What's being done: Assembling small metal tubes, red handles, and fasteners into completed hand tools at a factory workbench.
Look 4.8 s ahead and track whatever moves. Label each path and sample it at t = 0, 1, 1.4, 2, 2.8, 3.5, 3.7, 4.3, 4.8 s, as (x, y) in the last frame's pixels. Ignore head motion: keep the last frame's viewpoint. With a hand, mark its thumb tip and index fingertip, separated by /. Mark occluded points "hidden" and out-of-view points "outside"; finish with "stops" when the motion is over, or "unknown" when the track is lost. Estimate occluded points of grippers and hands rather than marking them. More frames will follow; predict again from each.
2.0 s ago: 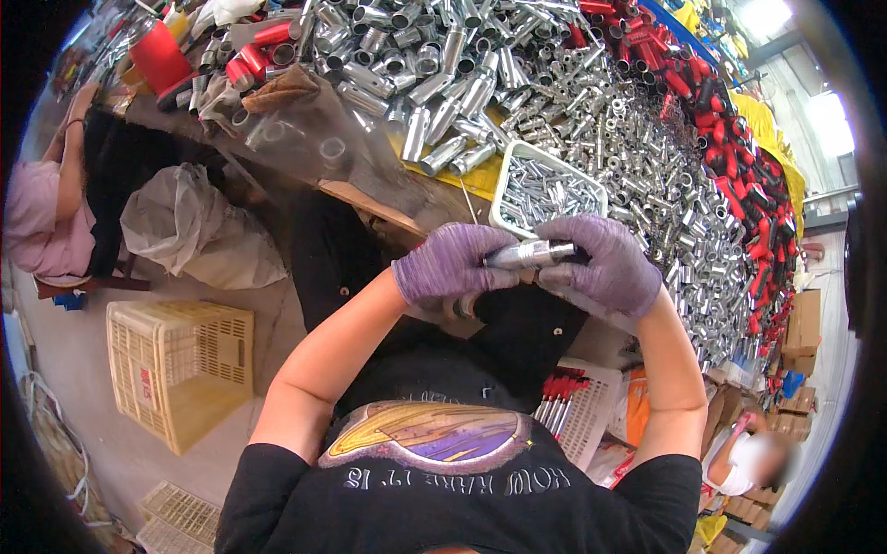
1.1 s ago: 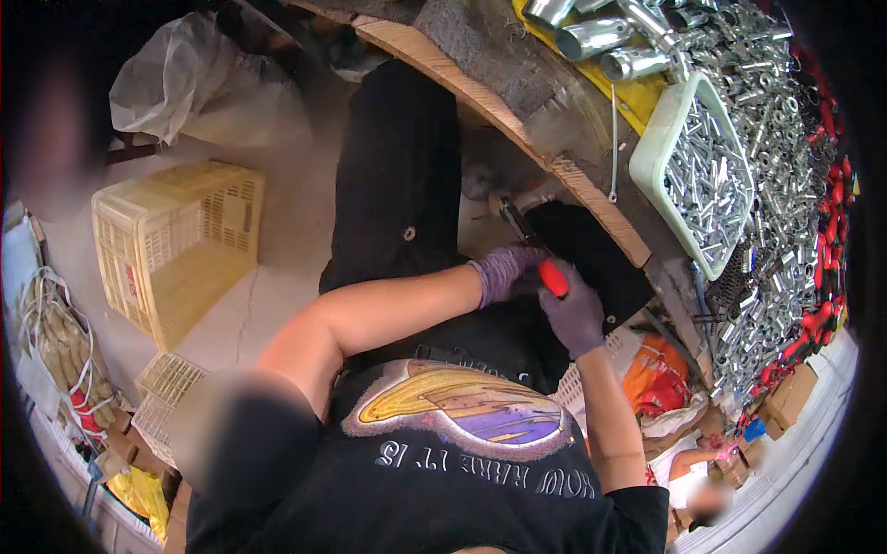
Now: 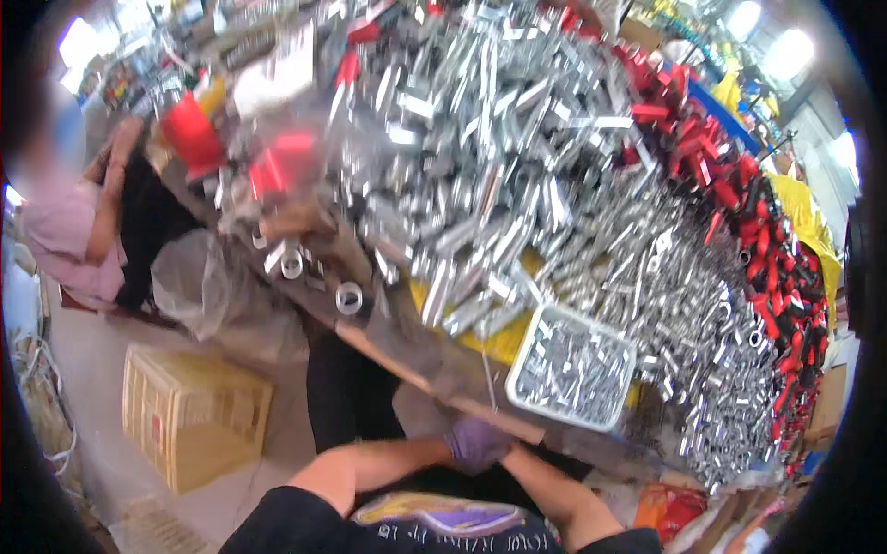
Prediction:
assembled steel tool with red handle: hidden (474, 418) (485, 423) (652, 537) (540, 509) hidden hidden hidden hidden
slotted steel inner tube: hidden hidden hidden hidden hidden hidden hidden (636, 144) (585, 348)
left hand: (507, 460)/(510, 450) (467, 418)/(467, 404) (422, 333)/(443, 333) (424, 352)/(423, 331) (322, 299)/(317, 298) (368, 316)/(379, 318) (433, 355)/(449, 349) (461, 436)/(474, 432) (563, 369)/(559, 300)
right hand: (466, 409)/(473, 382) (478, 436)/(479, 412) (525, 445)/(503, 445) outside/(662, 541) (540, 506)/(541, 508) (545, 501)/(546, 502) (584, 490)/(579, 476) (620, 161)/(633, 164) (586, 392)/(594, 342)

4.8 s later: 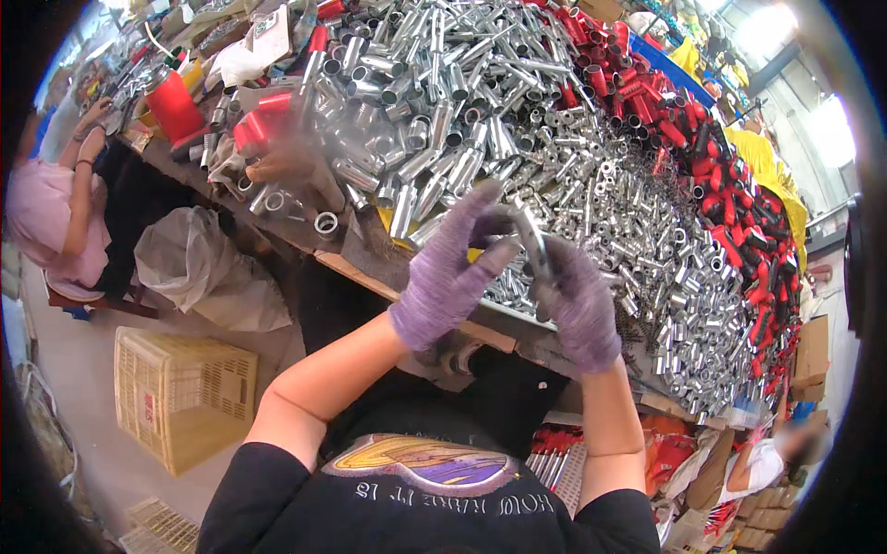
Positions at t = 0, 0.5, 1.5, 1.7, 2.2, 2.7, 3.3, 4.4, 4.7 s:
slotted steel inner tube: (532, 244) (527, 346) (429, 303) (428, 357) (419, 377) (475, 368) (428, 349) (554, 210) (561, 178)
left hand: (511, 251)/(499, 194) (509, 351)/(523, 324) (430, 291)/(419, 254) (428, 358)/(425, 330) (417, 397)/(421, 376) (462, 402)/(465, 393) (435, 391)/(435, 368) (560, 255)/(556, 247) (592, 214)/(575, 200)
right hand: (539, 282)/(541, 240) (532, 340)/(485, 321) (468, 380)/(471, 351) (454, 389)/(457, 361) (428, 375)/(442, 369) (580, 299)/(578, 306) (682, 230)/(691, 225) (678, 201)/(683, 191) (652, 245)/(648, 233)

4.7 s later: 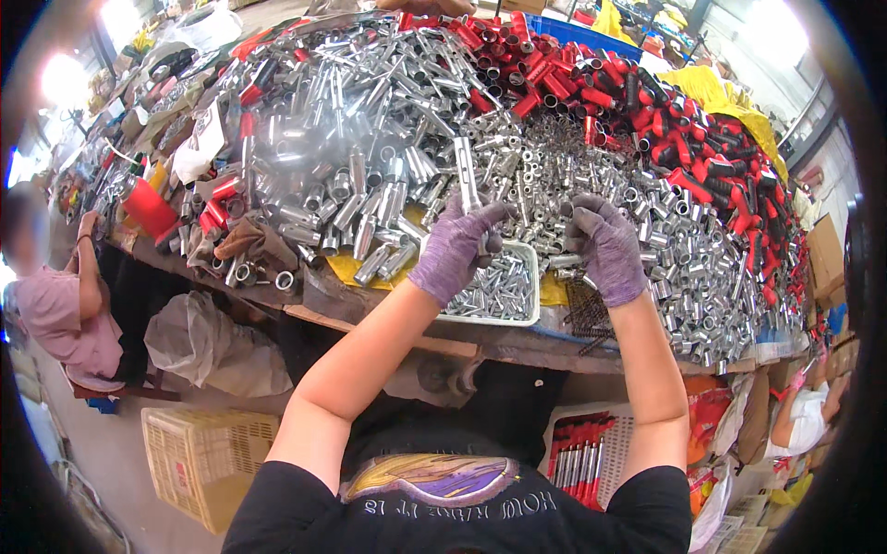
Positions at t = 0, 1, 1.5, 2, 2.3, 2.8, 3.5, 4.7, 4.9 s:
slotted steel inner tube: (467, 180) (484, 197) (479, 178) (505, 155) (490, 162) (475, 175) (475, 191) (477, 171) (503, 210)
left hand: (505, 203)/(490, 196) (496, 209)/(485, 225) (482, 210)/(485, 208) (513, 207)/(511, 192) (500, 201)/(491, 206) (483, 193)/(478, 218) (475, 239)/(489, 209) (495, 194)/(486, 194) (507, 241)/(501, 219)
right hand: (582, 211)/(577, 201) (551, 343)/(555, 333) (576, 262)/(569, 248) (568, 255)/(532, 263) (569, 255)/(565, 228) (563, 283)/(541, 262) (566, 270)/(547, 245) (562, 240)/(572, 200) (625, 210)/(616, 199)

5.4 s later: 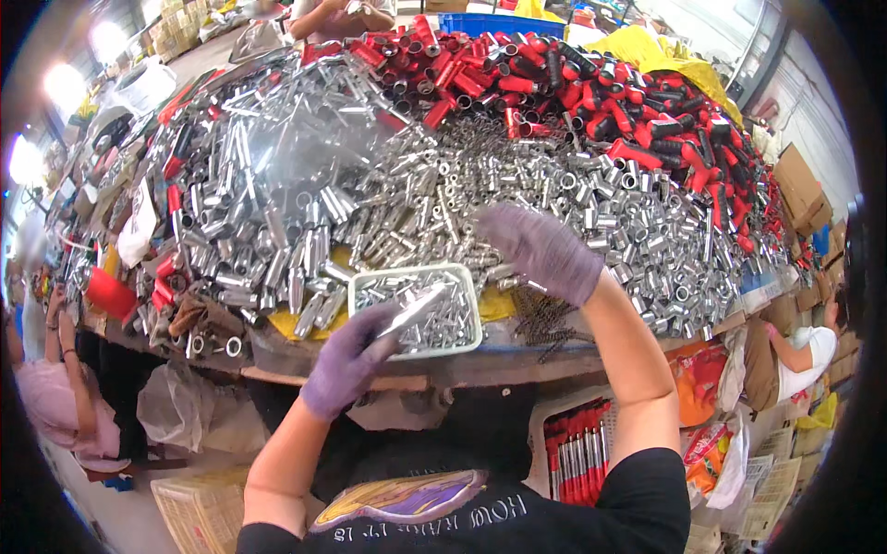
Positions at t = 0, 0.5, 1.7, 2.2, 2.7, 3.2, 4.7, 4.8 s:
slotted steel inner tube: (413, 312) (311, 364) (358, 361) (373, 415) hidden hidden hidden hidden
wide steel outer tube: hidden hidden (411, 281) (388, 386) (377, 382) (358, 386) (349, 355) (330, 351)
left hand: (389, 340)/(386, 309) (310, 375)/(302, 362) (333, 381)/(360, 378) (363, 408)/(386, 392) (367, 419)/(389, 386) (355, 417)/(373, 399) (365, 380)/(366, 341) (355, 371)/(357, 348)
right hand: (492, 230)/(489, 210) (573, 120)/(582, 118) (409, 278)/(424, 238) (378, 322)/(396, 327) (371, 323)/(388, 324) (399, 300)/(391, 291) (341, 370)/(334, 344) (331, 351)/(321, 330)

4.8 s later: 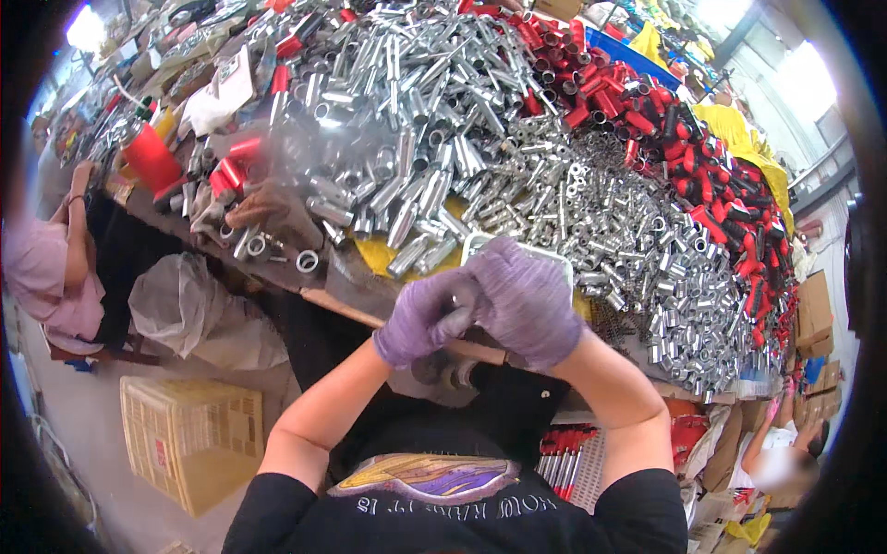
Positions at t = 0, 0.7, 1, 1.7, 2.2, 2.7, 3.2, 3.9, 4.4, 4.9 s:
wide steel outer tube: (460, 299) (479, 298) (467, 268) (502, 344) hidden hidden hidden (453, 310) hidden hidden
red cylindrical sleeve: hidden hidden (595, 116) (551, 308) (506, 353) (460, 271) (463, 283) (489, 302) (486, 309) (431, 289)
left hand: (478, 327)/(479, 304) (469, 335)/(471, 287) (459, 297)/(463, 264) (499, 371)/(496, 345) (496, 382)/(496, 340) (455, 303)/(443, 256) (456, 318)/(454, 278) (470, 333)/(474, 291) (467, 334)/(468, 292) (440, 320)/(429, 280)
right hand: (466, 300)/(470, 275) (567, 104)/(587, 111) (609, 115)/(607, 101) (575, 310)/(574, 267) (589, 341)/(590, 312) (621, 307)/(633, 299) (624, 302)/(626, 300) (645, 286)/(647, 277) (527, 316)/(527, 290) (707, 215)/(705, 210)

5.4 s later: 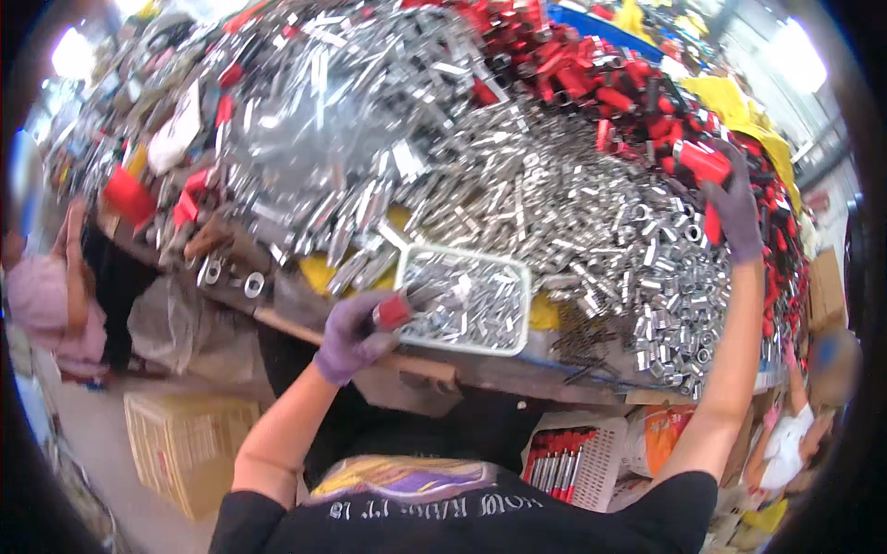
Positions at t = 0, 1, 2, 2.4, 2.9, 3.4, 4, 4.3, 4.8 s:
wide steel outer tube: hidden (386, 337) (378, 341) (386, 351) (383, 361) (382, 354) (380, 355) (343, 310) (460, 368)
red cylindrical sleeve: (392, 313) (425, 332) (417, 339) (444, 370) (417, 383) (427, 369) (420, 371) (383, 369) hidden
red and black pistol grip handle: (708, 173) (490, 329) (497, 333) (522, 423) (488, 414) (501, 420) (496, 412) (430, 435) hidden
left hand: (393, 338)/(397, 299) (417, 354)/(409, 311) (412, 354)/(401, 314) (410, 364)/(419, 337) (387, 372)/(394, 355) (382, 353)/(385, 338) (379, 355)/(392, 337) (314, 318)/(332, 271) (471, 391)/(467, 354)
right hand: (705, 188)/(714, 154) (471, 362)/(490, 302) (455, 374)/(475, 314) (498, 387)/(502, 380) (485, 454)/(489, 410) (491, 417)/(489, 408) (480, 429)/(473, 415) (468, 442)/(462, 406) (602, 272)/(600, 265)

